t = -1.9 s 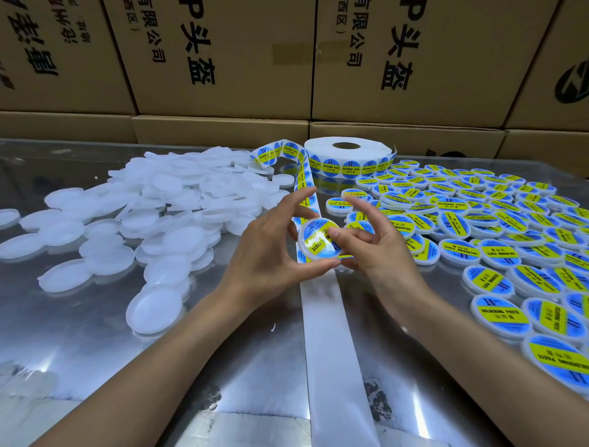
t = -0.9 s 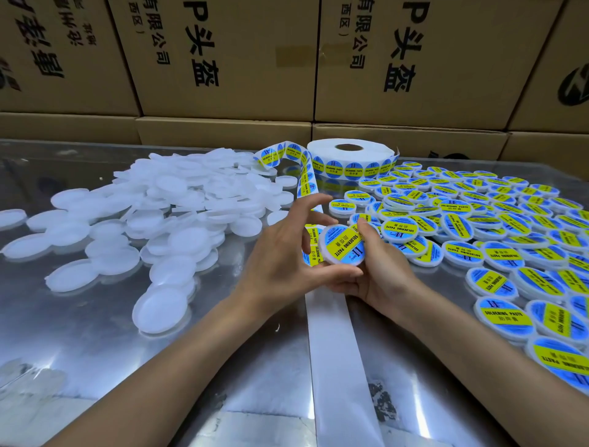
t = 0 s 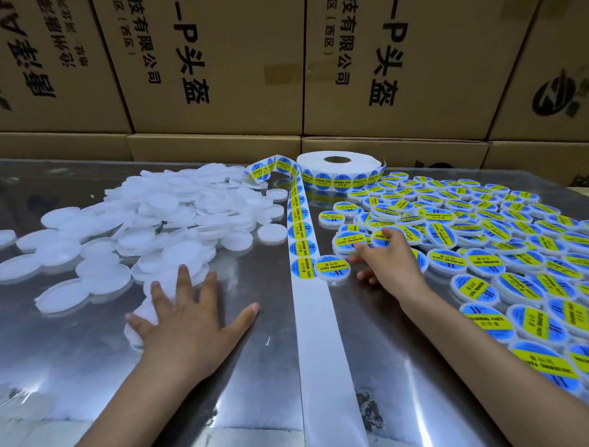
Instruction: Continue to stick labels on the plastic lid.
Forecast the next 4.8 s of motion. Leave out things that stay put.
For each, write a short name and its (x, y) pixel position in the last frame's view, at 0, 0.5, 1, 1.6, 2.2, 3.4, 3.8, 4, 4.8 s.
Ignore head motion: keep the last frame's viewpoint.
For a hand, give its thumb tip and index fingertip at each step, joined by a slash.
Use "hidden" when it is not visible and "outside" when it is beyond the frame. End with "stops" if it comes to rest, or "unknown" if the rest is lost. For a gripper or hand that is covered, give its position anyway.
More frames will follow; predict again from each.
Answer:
white plastic lid: hidden hidden hidden (274, 260) (287, 266) (307, 243) (316, 262) (317, 260) (321, 259)
strip of blue and yellow labels: (310, 286) (322, 288) (324, 280) (323, 294) (326, 295) (314, 309) stops
round blue and yellow sticker: hidden hidden hidden (312, 256) (316, 256) (322, 245) (321, 247) (321, 252) hidden
left hand: (256, 300)/(215, 270) (294, 274)/(280, 256) (297, 266)/(281, 259) (280, 264)/(272, 263) (296, 263)/(294, 251) (296, 230)/(304, 231) (305, 247)/(319, 243) (304, 245)/(321, 243) (306, 251)/(324, 245)
right hand: (356, 241)/(373, 228) (316, 271)/(309, 267) (335, 261)/(328, 253) (314, 281)/(313, 256) (314, 281)/(325, 268) (330, 239)/(319, 238) (330, 240)/(311, 241) (327, 243)/(313, 243) (324, 248)/(316, 252)

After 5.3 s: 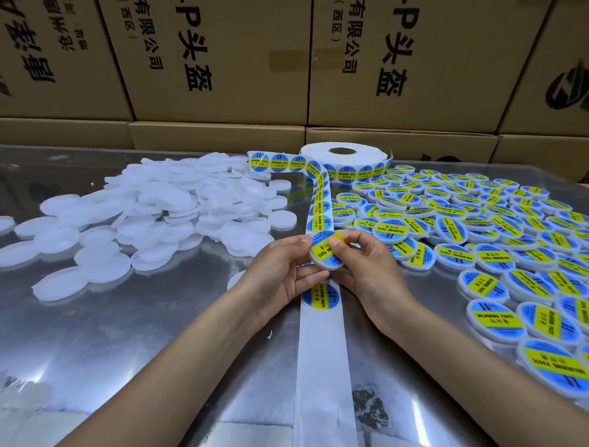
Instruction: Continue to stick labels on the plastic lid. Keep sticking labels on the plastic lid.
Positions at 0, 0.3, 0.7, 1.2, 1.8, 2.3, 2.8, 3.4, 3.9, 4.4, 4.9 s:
white plastic lid: (329, 250) (327, 249) (335, 245) (340, 246) (370, 228) (359, 224) stops
strip of blue and yellow labels: (320, 304) (320, 304) (320, 304) (320, 304) (314, 320) (317, 282) (320, 281) (319, 285) (321, 287) (321, 281) (328, 292)
round blue and yellow sticker: (320, 296) (320, 296) (320, 296) (320, 296) (320, 296) (320, 296) (319, 273) (315, 273) (317, 273) (320, 236) (319, 240)
left hand: (312, 239)/(330, 238) (311, 239)/(330, 237) (315, 247)/(336, 238) (334, 245)/(352, 239) (351, 272)/(364, 262) (328, 220)/(346, 219) (319, 259)/(330, 240) (323, 277)/(316, 242) (325, 281)/(321, 253) (328, 291)/(321, 254) (292, 271)/(275, 237)
right hand: (329, 240)/(331, 242) (326, 240)/(333, 229) (308, 246)/(314, 235) (353, 219)/(325, 235) (371, 221)/(373, 223) (334, 254)/(332, 255) (316, 267)/(314, 261) (317, 267)/(313, 247) (313, 262)/(318, 261) (347, 216)/(341, 227) (340, 230)/(336, 230)

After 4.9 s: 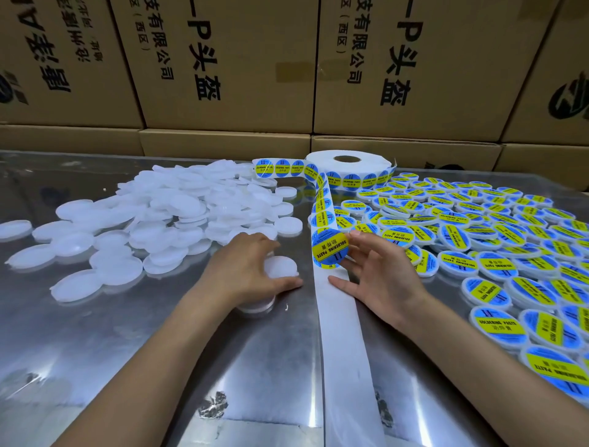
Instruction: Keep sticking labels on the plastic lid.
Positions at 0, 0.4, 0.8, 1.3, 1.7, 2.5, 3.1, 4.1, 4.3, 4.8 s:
white plastic lid with label: (398, 237) (398, 237) (398, 237) (398, 237) (398, 237) (398, 237) (398, 237) (415, 237) stops
white plastic lid: (280, 269) (287, 257) (318, 255) (323, 256) (325, 257) (336, 256) (343, 250) (373, 235) (372, 236) (374, 232)
left hand: (298, 276)/(282, 243) (307, 275)/(295, 237) (328, 275)/(321, 223) (336, 275)/(328, 220) (340, 278)/(327, 218) (346, 277)/(334, 214) (339, 264)/(340, 246) (343, 302)/(342, 289) (342, 301)/(342, 291) (308, 290)/(286, 271)
right hand: (345, 237)/(342, 237) (341, 242)/(332, 238) (331, 245)/(324, 245) (332, 245)/(327, 246) (328, 245)/(330, 249) (315, 250)/(308, 258) (348, 225)/(325, 239) (354, 247)/(373, 223) (356, 249)/(373, 219) (334, 268)/(323, 261)

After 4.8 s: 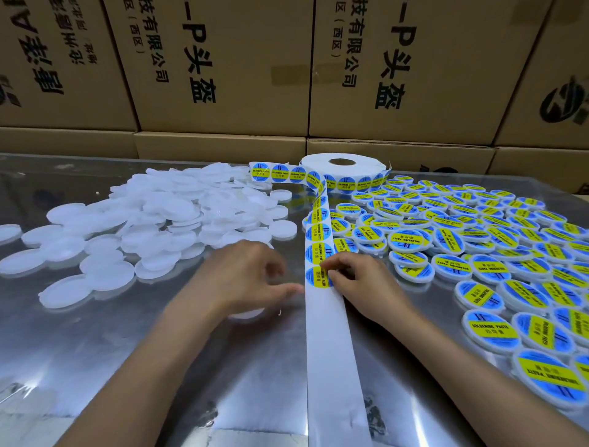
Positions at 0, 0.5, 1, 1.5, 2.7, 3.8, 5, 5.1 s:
white plastic lid: (246, 307) (272, 298) (287, 293) (293, 292) (289, 269) (315, 266) (329, 269) (329, 270)
strip of blue and yellow labels: (323, 293) (320, 296) (323, 295) (324, 300) (329, 307) stops
round blue and yellow sticker: (319, 277) (317, 281) (322, 276) (323, 283) (322, 254) (317, 266) hidden hidden
left hand: (301, 294)/(280, 275) (308, 284)/(311, 271) (302, 268)/(304, 253) (336, 301)/(325, 261) (307, 292)/(294, 256) (332, 290)/(314, 227) (347, 300)/(324, 223) (348, 298)/(323, 224)
right hand: (328, 272)/(318, 264) (315, 277)/(313, 252) (321, 277)/(317, 260) (315, 272)/(323, 273) (333, 249)/(326, 247) (321, 255)/(316, 258) (310, 249)/(318, 279) (320, 238)/(320, 283)

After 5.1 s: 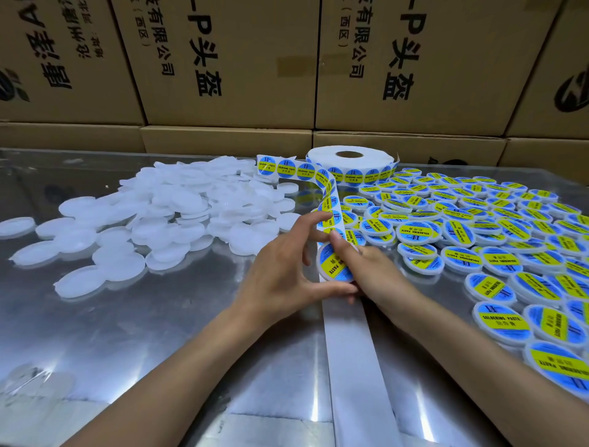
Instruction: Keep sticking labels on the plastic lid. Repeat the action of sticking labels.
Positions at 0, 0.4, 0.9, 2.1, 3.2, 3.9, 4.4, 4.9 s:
white plastic lid: (338, 262) (344, 257) (344, 237) (377, 226) stops
white plastic lid: hidden hidden (273, 248) (279, 253) (304, 285) (304, 285) (287, 279) (316, 262)
strip of blue and yellow labels: (343, 304) (343, 304) (343, 304) (343, 304) (333, 293) (330, 289) (340, 298) (340, 298)
round blue and yellow sticker: hidden hidden (334, 263) (334, 263) (328, 276) (351, 275) (333, 252) (327, 255)
left hand: (357, 290)/(331, 215) (350, 274)/(349, 248) (305, 240)/(307, 236) (285, 250)/(283, 253) (336, 297)/(329, 252) (339, 304)/(328, 255) (307, 299)/(294, 265) (329, 288)/(324, 243)
right hand: (329, 230)/(328, 275) (353, 216)/(326, 257) (334, 231)/(349, 251) (361, 250)/(364, 244) (323, 278)/(324, 249) (338, 229)/(331, 257) (345, 234)/(332, 236) (335, 246)/(327, 248)

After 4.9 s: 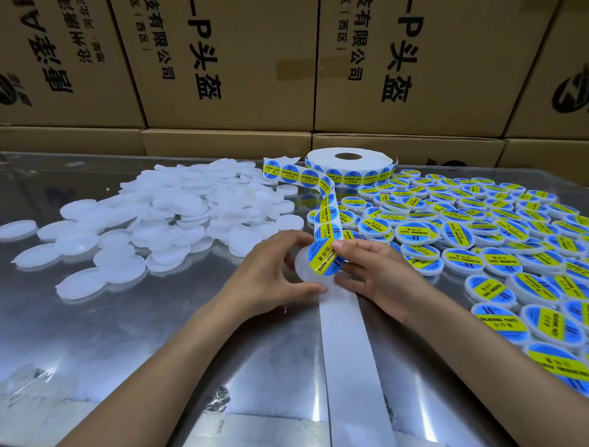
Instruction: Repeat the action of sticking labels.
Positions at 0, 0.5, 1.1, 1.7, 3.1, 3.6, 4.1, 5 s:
white plastic lid: (315, 264) (321, 265) (323, 263) (321, 255) (333, 258) (374, 243) (372, 256) (372, 256)
strip of blue and yellow labels: (338, 297) (338, 297) (338, 297) (338, 297) (338, 297) (336, 285) (336, 284) (322, 290)
left hand: (328, 289)/(322, 244) (334, 291)/(324, 243) (339, 284)/(323, 246) (337, 275)/(319, 235) (339, 283)/(328, 237) (332, 293)/(330, 262) (331, 291)/(329, 261) (283, 259)/(260, 242)
right hand: (333, 247)/(326, 249) (328, 252)/(320, 254) (325, 252)/(324, 256) (322, 241)/(328, 228) (311, 264)/(313, 256) (355, 235)/(368, 224) (354, 230)/(359, 226) (326, 268)/(322, 257)

